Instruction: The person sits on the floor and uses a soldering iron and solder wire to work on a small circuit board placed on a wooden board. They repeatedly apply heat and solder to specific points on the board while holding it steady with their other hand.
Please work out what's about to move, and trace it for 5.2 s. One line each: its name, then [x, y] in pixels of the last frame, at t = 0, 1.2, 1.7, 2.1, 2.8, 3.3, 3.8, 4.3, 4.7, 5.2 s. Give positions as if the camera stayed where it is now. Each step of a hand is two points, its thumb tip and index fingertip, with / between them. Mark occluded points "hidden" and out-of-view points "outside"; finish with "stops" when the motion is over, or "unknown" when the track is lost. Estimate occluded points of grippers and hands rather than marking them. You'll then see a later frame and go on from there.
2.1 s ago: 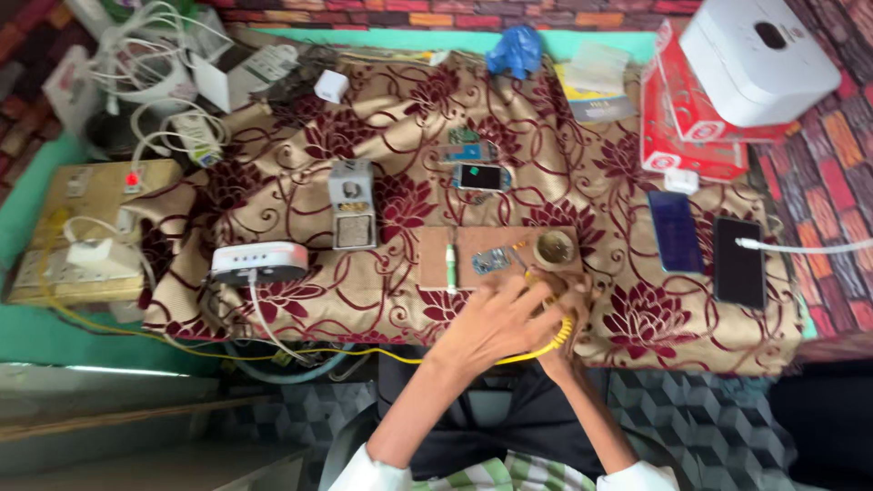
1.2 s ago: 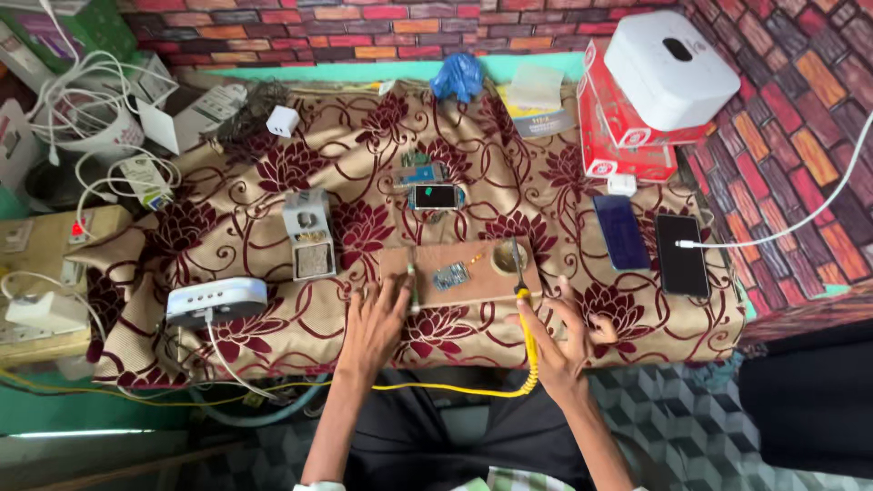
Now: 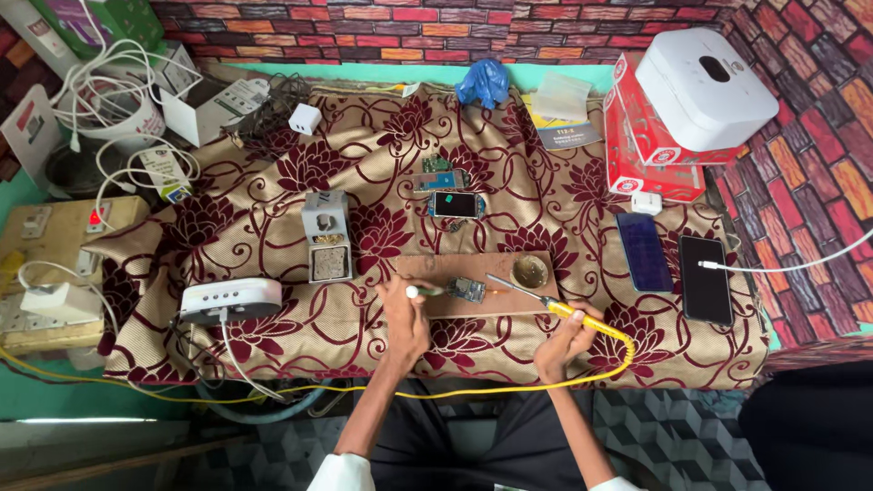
yellow soldering iron: [558, 308] [558, 317] [553, 316] [546, 314] [558, 317] [551, 328] [528, 334] [520, 324] [513, 314] [509, 289]
green and white handled hand tool: [423, 291] [422, 301] [412, 309] [424, 301] [412, 303] [416, 292] [419, 297] [419, 302] [420, 304] [440, 318]
small blue circuit board: [469, 289] [469, 289] [469, 289] [469, 289] [469, 289] [469, 289] [469, 289] [451, 292] [450, 296] [461, 295]
left hand: [416, 295]/[429, 288] [418, 305]/[429, 300] [414, 308]/[423, 303] [427, 303]/[433, 299] [411, 297]/[422, 294] [419, 296]/[427, 293] [425, 300]/[431, 298] [428, 299]/[435, 298] [433, 303]/[436, 302] [446, 322]/[449, 317]
right hand: [582, 312]/[573, 307] [585, 318]/[576, 314] [580, 319]/[572, 311] [568, 315]/[561, 308] [578, 326]/[568, 311] [572, 335]/[559, 320] [544, 343]/[541, 329] [532, 327]/[530, 318] [522, 309]/[518, 305] [504, 286]/[512, 288]

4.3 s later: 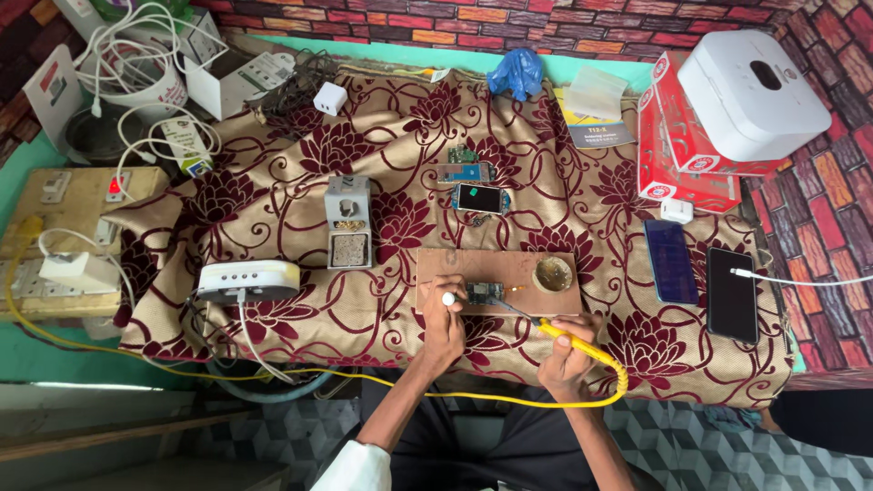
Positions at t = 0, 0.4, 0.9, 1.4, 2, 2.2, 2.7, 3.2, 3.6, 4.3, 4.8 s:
yellow soldering iron: [550, 329] [544, 318] [541, 293] [542, 288] [620, 333] [594, 330] [592, 313] [589, 309] [601, 322] [577, 318] [571, 313]
green and white handled hand tool: [452, 299] [454, 300] [471, 316] [473, 318] [470, 317] [470, 318] [469, 315] [468, 317] [470, 315] [451, 309] [456, 310]
left hand: [454, 295]/[461, 294] [459, 299]/[463, 298] [470, 319]/[475, 315] [477, 316]/[478, 309] [473, 312]/[472, 306] [473, 313]/[472, 306] [473, 311]/[474, 304] [473, 312]/[473, 306] [475, 313]/[473, 307] [464, 305]/[460, 297] [468, 304]/[466, 300]
right hand: [562, 334]/[559, 323] [553, 315]/[550, 310] [537, 289]/[544, 291] [533, 288]/[544, 289] [621, 346]/[636, 338] [597, 340]/[607, 333] [592, 317]/[600, 311] [589, 309]/[598, 302] [608, 324]/[613, 315] [602, 317]/[591, 315] [590, 309]/[583, 309]

